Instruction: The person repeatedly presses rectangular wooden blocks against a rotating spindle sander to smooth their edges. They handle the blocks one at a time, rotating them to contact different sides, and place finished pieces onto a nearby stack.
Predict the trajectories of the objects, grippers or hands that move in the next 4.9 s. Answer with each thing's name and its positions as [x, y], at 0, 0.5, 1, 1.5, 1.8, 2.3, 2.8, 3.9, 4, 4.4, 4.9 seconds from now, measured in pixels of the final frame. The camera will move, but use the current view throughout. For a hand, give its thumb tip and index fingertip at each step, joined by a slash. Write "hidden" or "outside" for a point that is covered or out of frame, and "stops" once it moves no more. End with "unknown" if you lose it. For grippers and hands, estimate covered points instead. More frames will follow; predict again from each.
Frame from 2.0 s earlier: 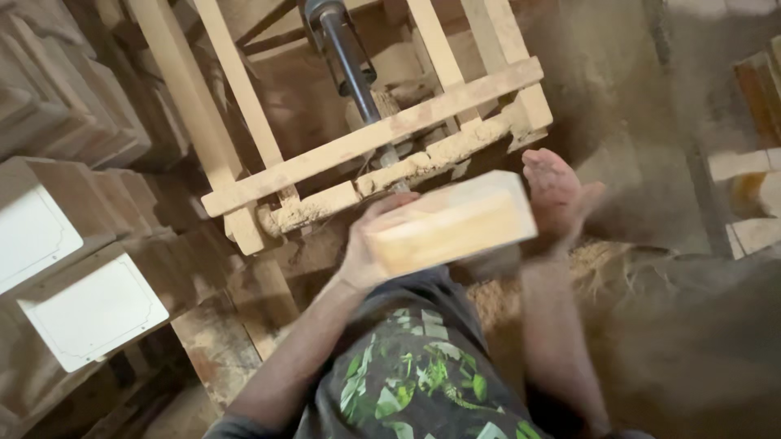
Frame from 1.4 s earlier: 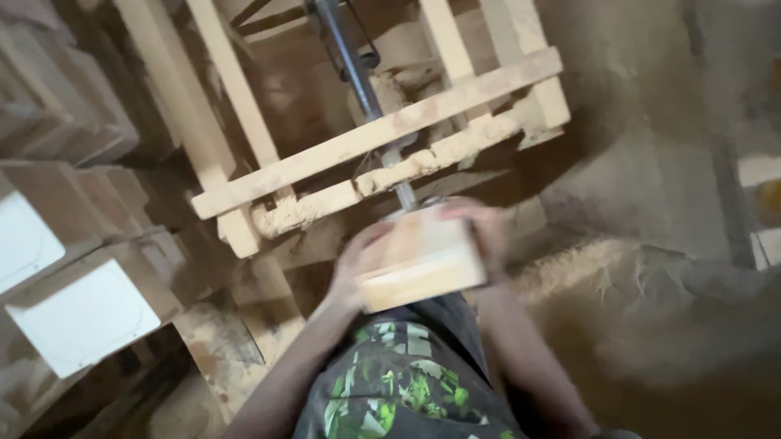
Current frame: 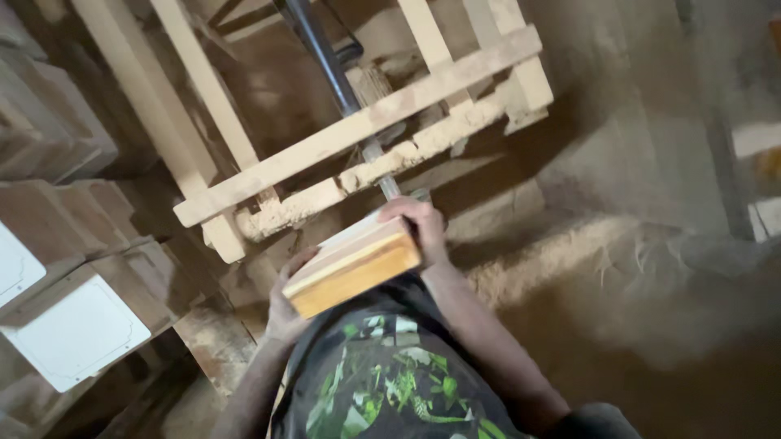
white-faced wooden block: [354, 266] [345, 254] [437, 270] [466, 226] [349, 267] [357, 256] [525, 178] hidden hidden hidden hidden
white-faced wooden block: [20, 254] [20, 254] [20, 254] [20, 254] [20, 254] [20, 254] [20, 254] [20, 254] [20, 254] outside [114, 245]
left hand: [334, 296]/[313, 254] [332, 290]/[305, 243] [367, 225]/[401, 226] [410, 200]/[427, 199] [338, 237]/[354, 229] [329, 258]/[331, 233] [517, 248]/[510, 199] [187, 323]/[160, 314] [90, 328]/[53, 332] [8, 283]/[17, 305] [127, 292]/[130, 262]
right hand: [415, 214]/[399, 220] [431, 188]/[392, 208] [484, 214]/[448, 221] [546, 167]/[487, 183] [392, 201]/[386, 197] [386, 215]/[382, 209] [566, 248]/[555, 211] [370, 220]/[366, 207] [323, 230]/[322, 220] [118, 247]/[142, 242] [181, 226]/[195, 197]

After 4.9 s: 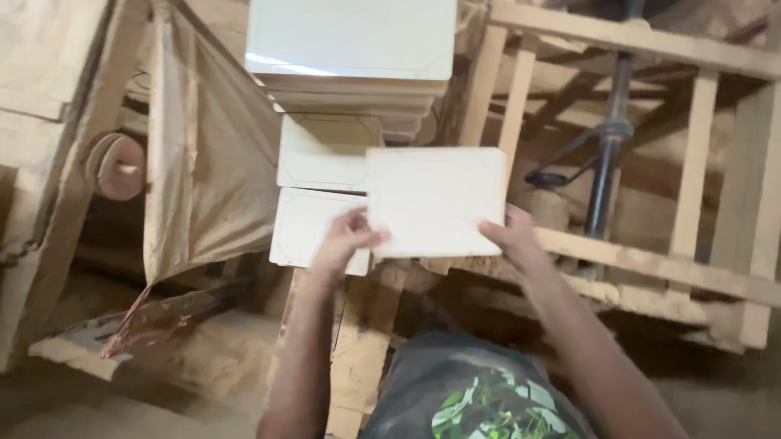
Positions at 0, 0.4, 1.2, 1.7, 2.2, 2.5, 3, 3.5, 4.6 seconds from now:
white-faced wooden block: [436, 202] [672, 333] [696, 383] [730, 401] [671, 388] [748, 428] [677, 377] [675, 373] [750, 395]
left hand: [383, 234]/[378, 208] [602, 362]/[595, 302] [590, 350]/[583, 316] [599, 327]/[605, 336] outside/[688, 355] [683, 399]/[691, 357] [587, 326]/[589, 315] [568, 308]/[569, 303] [663, 375]/[656, 332]
right hand: [476, 219]/[473, 199] [776, 355]/[728, 311] [702, 352]/[678, 349] outside/[761, 386] [720, 369]/[702, 361] outside/[774, 394] [709, 356]/[647, 340] [732, 370]/[673, 343] outside/[767, 390]

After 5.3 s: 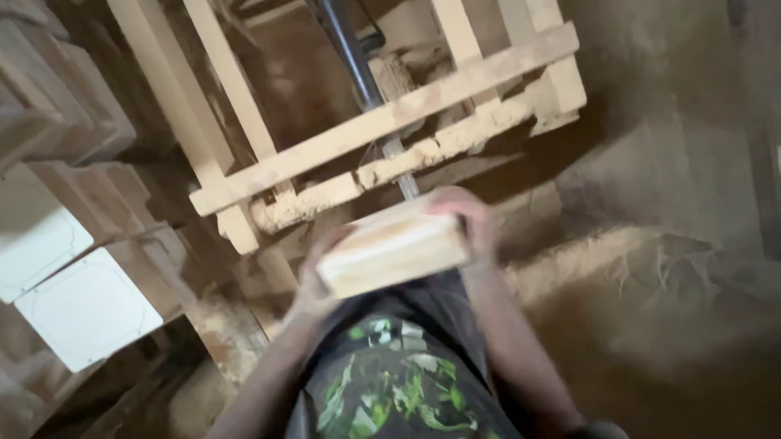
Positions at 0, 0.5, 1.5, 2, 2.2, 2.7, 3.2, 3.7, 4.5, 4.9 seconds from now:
white-faced wooden block: [393, 246] [459, 289] [419, 261] [384, 241] [482, 219] outside hidden hidden hidden hidden
white-faced wooden block: [90, 309] [90, 309] [90, 309] [90, 309] [90, 309] [90, 309] [90, 309] [31, 360] [461, 304] [405, 324]
left hand: [347, 244]/[359, 229] [410, 333]/[392, 231] [370, 244]/[382, 233] [387, 276]/[381, 240] [473, 284]/[465, 238] [495, 268]/[485, 234] [93, 319]/[59, 327] [137, 350]/[119, 343] [415, 264]/[426, 246] [387, 309]/[372, 266]
right hand: [464, 213]/[443, 212] [528, 220]/[493, 223] [441, 231]/[430, 216] [465, 214]/[448, 205] [559, 259]/[572, 228] outside [436, 190]/[422, 190] [174, 296]/[188, 275] [599, 226]/[537, 227] [474, 252]/[452, 251]

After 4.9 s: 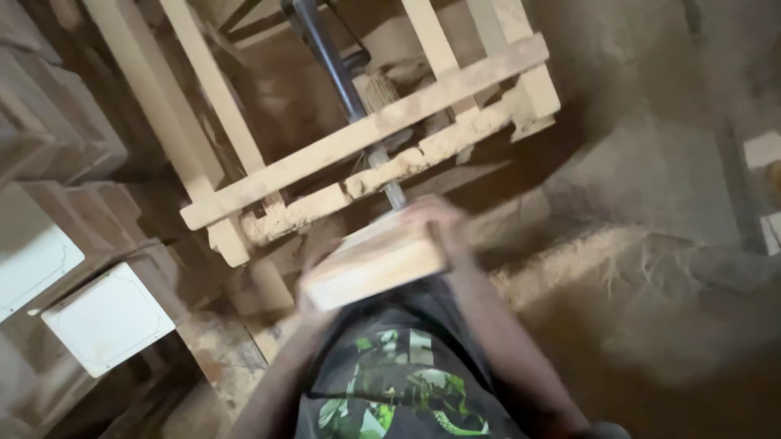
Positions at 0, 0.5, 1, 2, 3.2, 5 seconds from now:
white-faced wooden block: [373, 261] [344, 268] [431, 221] [357, 248] [466, 215] [358, 253]
left hand: [364, 275]/[346, 235] [318, 295]/[283, 257] [370, 234]/[380, 206] [327, 254]/[317, 225] [388, 215]/[398, 202] [349, 262]/[344, 231]
right hand: [443, 209]/[422, 212] [413, 188]/[373, 208] [538, 189]/[472, 176] [410, 175]/[370, 192] [533, 172]/[509, 177] [434, 197]/[401, 195]

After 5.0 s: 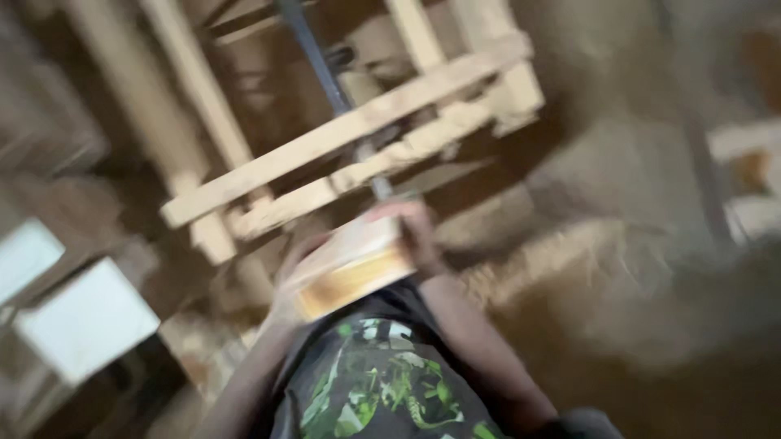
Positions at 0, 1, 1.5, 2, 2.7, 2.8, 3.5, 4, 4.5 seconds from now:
white-faced wooden block: [350, 268] [465, 229] outside hidden hidden hidden hidden hidden hidden
white-faced wooden block: [24, 259] hidden hidden hidden [33, 249] [68, 237] [422, 231] [481, 243] [469, 253]
left hand: [344, 279]/[338, 246] [455, 274]/[450, 255] [573, 213]/[553, 178] [312, 270]/[289, 259] [18, 282]/outside [49, 277]/[14, 279] [334, 283]/[348, 245] [414, 233]/[431, 224] [386, 253]/[392, 240]
right hand: [431, 218]/[397, 214] [566, 268]/[545, 224] outside [558, 212]/[563, 196] [115, 228]/[152, 202] [103, 224]/[147, 198] [508, 185]/[461, 177] [589, 188]/[532, 201] [470, 243]/[437, 241]

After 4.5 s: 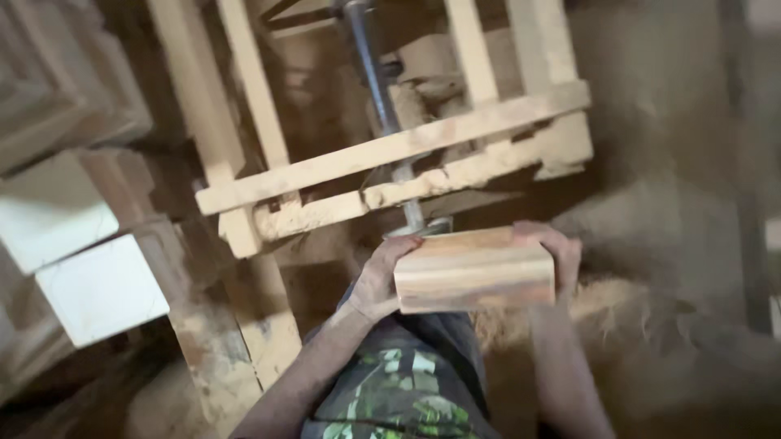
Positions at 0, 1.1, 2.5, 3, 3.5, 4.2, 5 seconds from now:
white-faced wooden block: [473, 271] [436, 283] [486, 264] [444, 291] [429, 284] [471, 271] [363, 297]
left hand: [389, 257]/[398, 244] [373, 288]/[386, 244] [404, 258]/[420, 242] [383, 296]/[376, 254] [354, 363]/[320, 284] [409, 249]/[423, 236] [357, 302]/[358, 273]
right hand: [471, 264]/[439, 255] [467, 234]/[433, 231] [622, 234]/[548, 233] [490, 268]/[468, 261] [483, 241]/[454, 244] [554, 238]/[511, 238] [423, 259]/[405, 244]

